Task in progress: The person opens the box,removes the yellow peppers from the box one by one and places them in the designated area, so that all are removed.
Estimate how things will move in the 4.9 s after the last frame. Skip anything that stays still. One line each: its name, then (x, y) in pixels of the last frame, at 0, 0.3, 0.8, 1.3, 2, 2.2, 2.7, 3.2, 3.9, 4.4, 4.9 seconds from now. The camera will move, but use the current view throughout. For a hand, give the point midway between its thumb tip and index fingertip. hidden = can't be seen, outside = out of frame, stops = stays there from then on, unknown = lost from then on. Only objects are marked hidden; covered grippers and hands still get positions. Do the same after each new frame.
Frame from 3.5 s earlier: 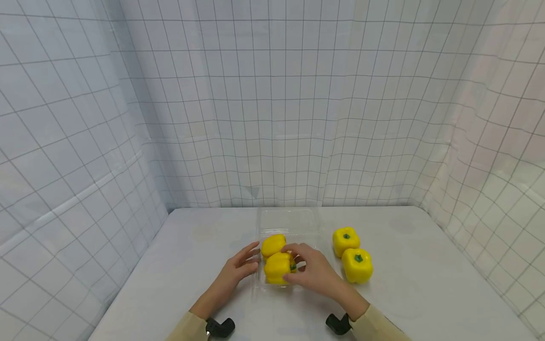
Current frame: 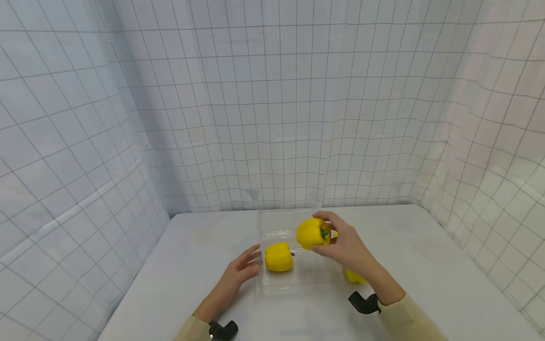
yellow bell pepper: (313, 234) (321, 226) (334, 219) (349, 214) (367, 216) (372, 217) (376, 226) (375, 235) (369, 237) stops
right hand: (304, 232) (312, 224) (325, 217) (340, 212) (356, 213) (360, 215) (364, 225) (362, 235) (357, 237) (356, 236) (359, 228)

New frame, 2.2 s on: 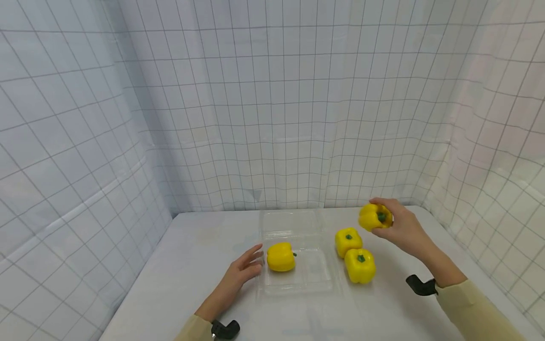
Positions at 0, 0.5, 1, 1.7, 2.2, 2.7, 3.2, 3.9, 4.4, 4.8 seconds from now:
yellow bell pepper: (375, 218) (379, 227) (377, 236) (372, 238) stops
right hand: (362, 216) (366, 225) (364, 235) (359, 238) (358, 237) (361, 229) (357, 220) (322, 224) (290, 238) (280, 246)

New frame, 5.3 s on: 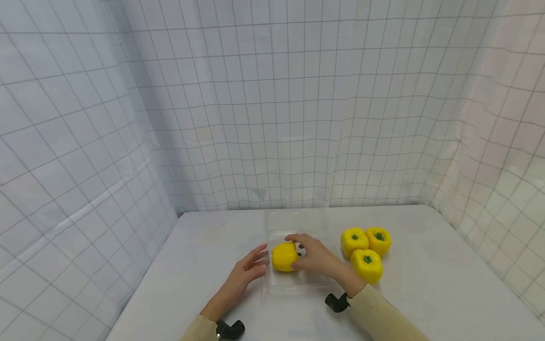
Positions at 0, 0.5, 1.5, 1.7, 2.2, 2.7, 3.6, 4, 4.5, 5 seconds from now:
yellow bell pepper: (285, 257) (285, 257) (285, 257) (287, 256) (288, 255) (289, 253) (297, 246) (302, 243) (313, 237) (325, 232)
right hand: (279, 252) (277, 254) (278, 256) (279, 254) (280, 253) (281, 251) (289, 244) (295, 241) (306, 236) (318, 231)

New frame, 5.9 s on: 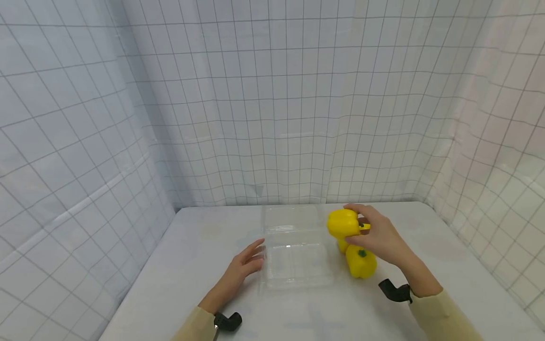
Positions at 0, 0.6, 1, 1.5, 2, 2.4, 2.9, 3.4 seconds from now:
yellow bell pepper: (343, 224) (363, 226) (376, 228) (391, 235) (396, 245) (394, 253) (390, 258) (387, 256)
right hand: (336, 223) (355, 225) (368, 226) (384, 232) (386, 243) (382, 253) (377, 257) (375, 254)

